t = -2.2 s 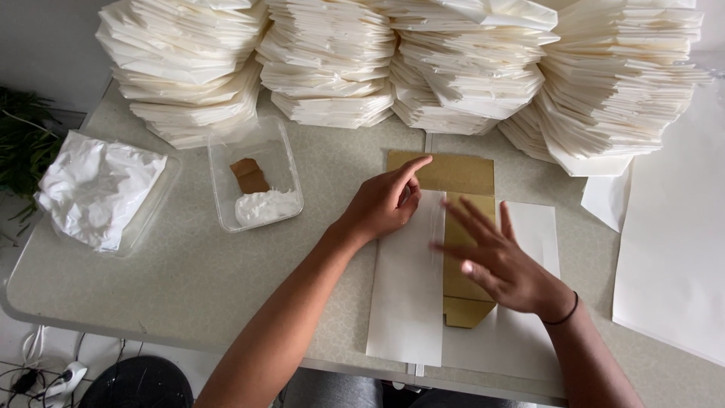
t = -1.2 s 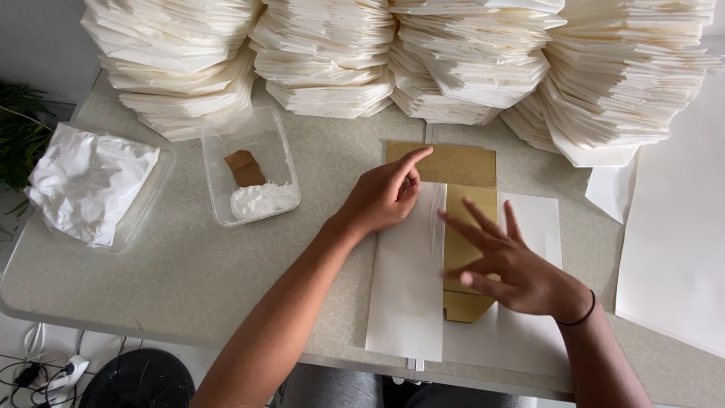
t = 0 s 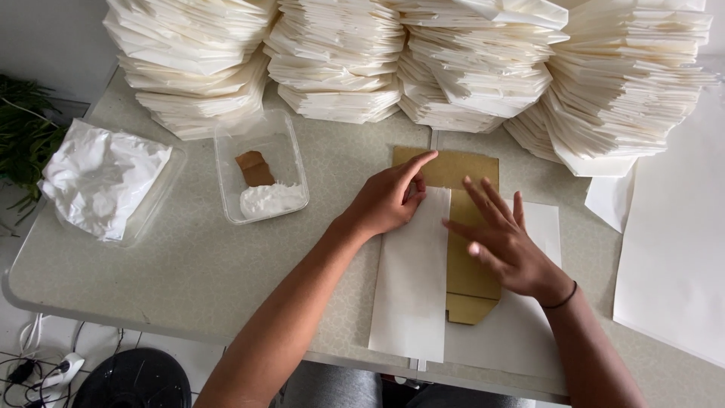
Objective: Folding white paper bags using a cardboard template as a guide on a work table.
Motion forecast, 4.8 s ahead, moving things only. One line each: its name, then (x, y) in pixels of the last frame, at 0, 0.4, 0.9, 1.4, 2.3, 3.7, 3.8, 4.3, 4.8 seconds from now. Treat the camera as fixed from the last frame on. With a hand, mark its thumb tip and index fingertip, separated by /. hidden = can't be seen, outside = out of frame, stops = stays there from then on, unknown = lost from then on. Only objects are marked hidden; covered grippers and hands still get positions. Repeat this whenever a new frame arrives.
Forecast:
right hand: (469, 252)/(442, 232) (462, 283)/(438, 287) (452, 305)/(432, 270) (447, 298)/(432, 259) (446, 362)/(431, 317) outside/(428, 366) outside/(425, 386) outside outside/(470, 402)

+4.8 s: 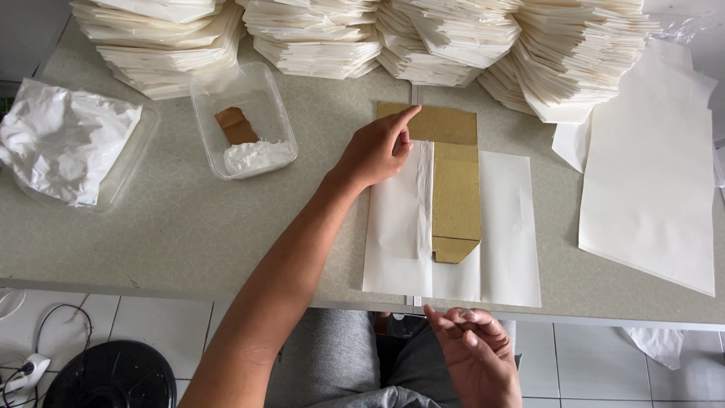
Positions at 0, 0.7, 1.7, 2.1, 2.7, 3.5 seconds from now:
right hand: (467, 339)/(470, 320) (456, 336)/(466, 336) (420, 344)/(418, 336) (420, 345)/(426, 333) (427, 353)/(445, 320) (444, 355)/(462, 317)

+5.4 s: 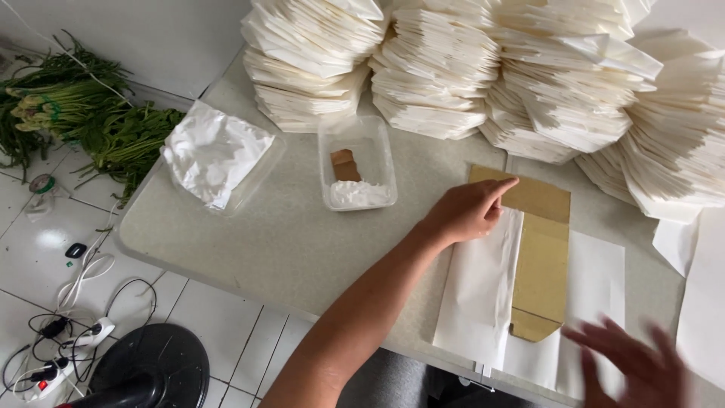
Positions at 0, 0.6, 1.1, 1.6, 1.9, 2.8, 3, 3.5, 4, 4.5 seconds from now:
white paper sheet (bag): (527, 304) (522, 287) (524, 288) (515, 301) (521, 296) stops
left hand: (495, 214)/(514, 181) (492, 210)/(512, 179) (492, 211)/(511, 181) (502, 225)/(517, 184) (506, 227)/(516, 190) (502, 223)/(512, 188) stops

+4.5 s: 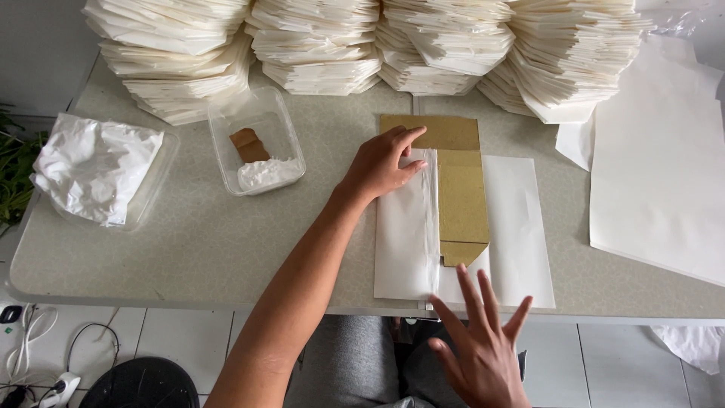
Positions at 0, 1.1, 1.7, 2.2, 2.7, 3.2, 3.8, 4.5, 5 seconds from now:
white paper sheet (bag): (455, 227) (452, 226) (428, 229) (422, 230) (421, 227) (422, 228) (420, 233) (420, 227) (416, 226)
left hand: (422, 164)/(423, 129) (416, 154)/(423, 129) (417, 156)/(421, 133) (413, 155)/(418, 122) (411, 153)/(414, 121) (406, 155)/(411, 120) (407, 155)/(409, 118) (408, 158)/(411, 131) (405, 160)/(412, 135)
right hand: (433, 338)/(433, 299) (573, 184)/(517, 186) (507, 173)/(488, 146) (441, 187)/(457, 151) (402, 181)/(433, 146) (444, 197)/(451, 159) (411, 274)/(436, 218) (517, 341)/(555, 289) outside/(520, 395)

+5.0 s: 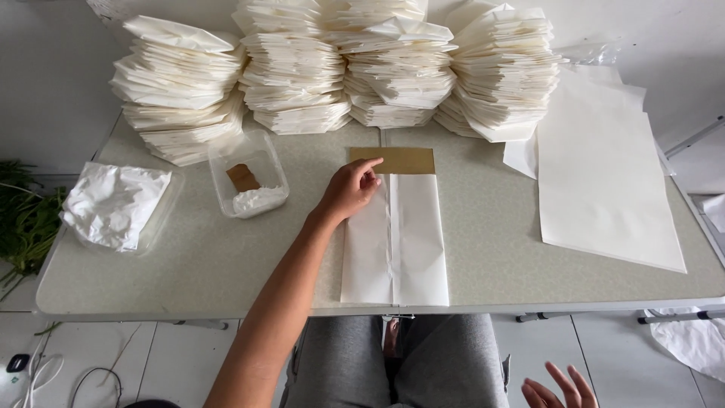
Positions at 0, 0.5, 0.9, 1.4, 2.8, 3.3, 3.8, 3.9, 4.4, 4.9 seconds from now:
left hand: (378, 181)/(382, 160) (377, 183)/(384, 162) (380, 187)/(385, 163) (380, 320)/(395, 245) (400, 281)/(402, 271) (396, 280)/(401, 274) (368, 277)/(390, 243) (372, 277)/(388, 250) (376, 267)/(379, 262) (390, 246)/(377, 247)

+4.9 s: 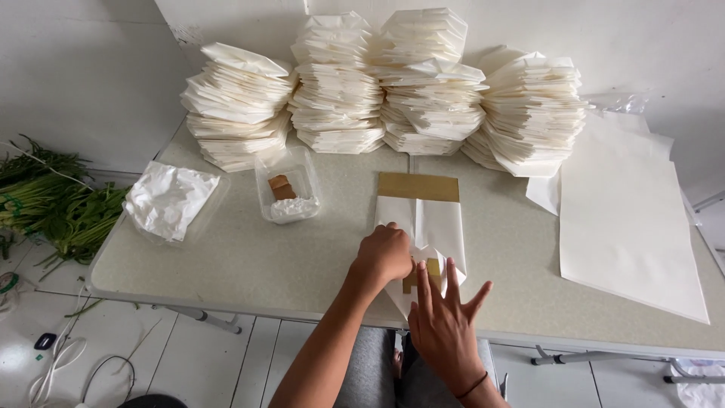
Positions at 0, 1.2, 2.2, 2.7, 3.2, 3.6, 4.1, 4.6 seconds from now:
left hand: (409, 260)/(397, 261) (420, 231)/(424, 226) (417, 234)/(421, 216) (420, 223)/(420, 219) (418, 246)/(414, 224) (430, 236)/(433, 223) (423, 228)/(430, 220) (423, 216)/(424, 209)
right hand: (421, 304)/(420, 263) (408, 280)/(427, 233) (409, 290)/(424, 244) (436, 272)/(435, 233) (442, 263)/(449, 224) (438, 248)/(442, 215) (434, 237)/(449, 210) (427, 231)/(439, 199)

